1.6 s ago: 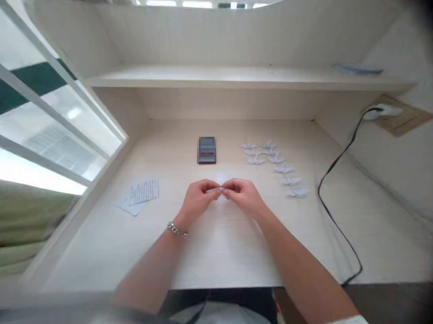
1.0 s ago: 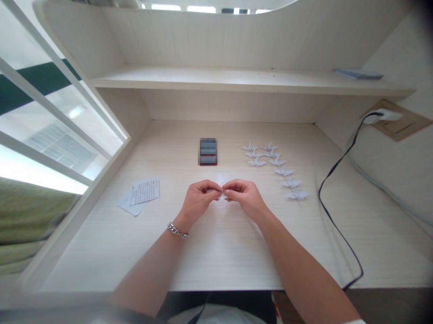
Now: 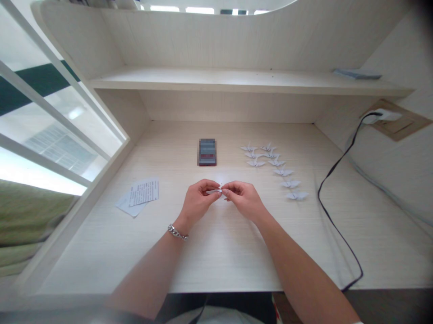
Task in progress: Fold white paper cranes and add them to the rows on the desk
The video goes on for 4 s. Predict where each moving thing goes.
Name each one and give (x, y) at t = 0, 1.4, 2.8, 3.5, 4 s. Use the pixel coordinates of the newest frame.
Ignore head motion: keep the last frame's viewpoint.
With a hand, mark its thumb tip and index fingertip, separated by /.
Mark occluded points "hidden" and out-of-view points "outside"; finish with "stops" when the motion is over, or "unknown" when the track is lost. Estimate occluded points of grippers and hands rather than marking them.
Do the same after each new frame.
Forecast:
left hand: (221, 193)/(220, 187) (221, 191)/(219, 186) (218, 191)/(215, 186) (219, 190)/(216, 185) (221, 199)/(223, 202)
right hand: (223, 191)/(220, 191) (224, 192)/(223, 193) (225, 193)/(220, 195) (226, 193)/(221, 192) (226, 198)/(224, 201)

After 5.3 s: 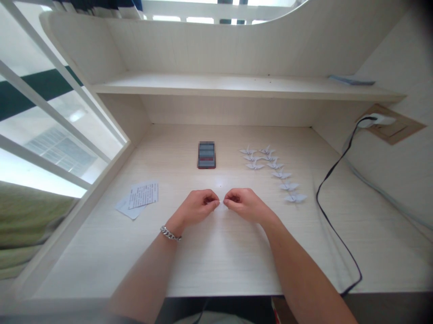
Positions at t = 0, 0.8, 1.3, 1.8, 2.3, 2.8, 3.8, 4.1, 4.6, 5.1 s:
white folded paper: (221, 200) (218, 189) (221, 189) (220, 191) (220, 192) (220, 193) stops
left hand: (219, 203)/(220, 207) (217, 190)/(216, 189) (220, 194)/(216, 187) (220, 195)/(219, 191) (221, 196)/(219, 193) (221, 196)/(221, 194) (219, 198)/(221, 198) (221, 199)/(221, 198) (219, 195)/(219, 191) (218, 197)/(219, 193)
right hand: (226, 202)/(225, 206) (223, 193)/(221, 196) (225, 191)/(226, 180) (224, 193)/(224, 192) stops

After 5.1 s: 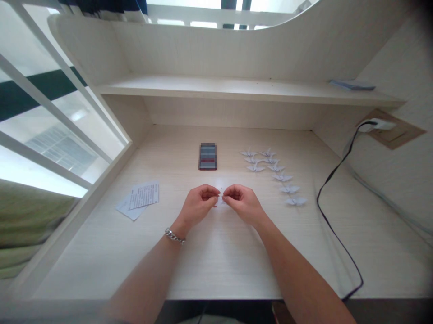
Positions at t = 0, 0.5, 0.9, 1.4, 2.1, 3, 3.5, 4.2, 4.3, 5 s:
left hand: (219, 199)/(220, 194) (221, 200)/(219, 197) (223, 201)/(220, 199) (219, 200)/(220, 196) (215, 192)/(215, 188) (222, 197)/(222, 194) (221, 200)/(222, 198) (220, 197)/(220, 194) stops
right hand: (225, 198)/(224, 196) (227, 202)/(225, 201) (226, 202)/(225, 199) (227, 201)/(227, 198) (222, 194)/(218, 189) (224, 196)/(222, 194) stops

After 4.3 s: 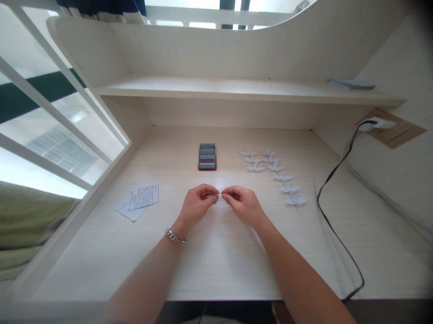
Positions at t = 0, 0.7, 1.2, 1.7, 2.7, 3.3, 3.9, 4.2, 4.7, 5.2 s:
right hand: (225, 196)/(222, 196) (224, 197)/(221, 198) (226, 197)/(223, 200) (224, 199)/(222, 202) (226, 202)/(223, 206) (227, 192)/(225, 196) (226, 192)/(224, 191) (226, 191)/(224, 190) (224, 194)/(223, 192) (223, 194)/(221, 193)

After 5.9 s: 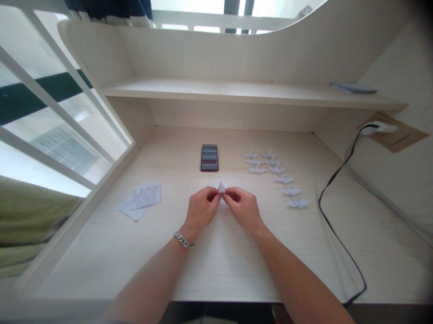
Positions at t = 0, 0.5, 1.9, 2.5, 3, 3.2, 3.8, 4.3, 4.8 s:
left hand: (221, 195)/(222, 195) (222, 195)/(226, 193) (225, 195)/(225, 191) (222, 193)/(222, 191) (224, 194)/(222, 194) (223, 193)/(221, 197) (223, 195)/(215, 187) (227, 196)/(220, 191) (228, 198)/(223, 192)

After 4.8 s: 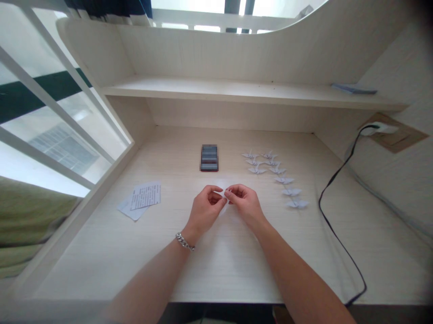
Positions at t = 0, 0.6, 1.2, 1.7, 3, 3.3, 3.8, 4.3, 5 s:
left hand: (228, 198)/(223, 192) (228, 200)/(227, 200) (229, 201)/(228, 205) (228, 199)/(228, 205) (225, 197)/(222, 193) (224, 198)/(221, 193) (225, 200)/(224, 197) (224, 201)/(225, 200) (226, 200)/(220, 196)

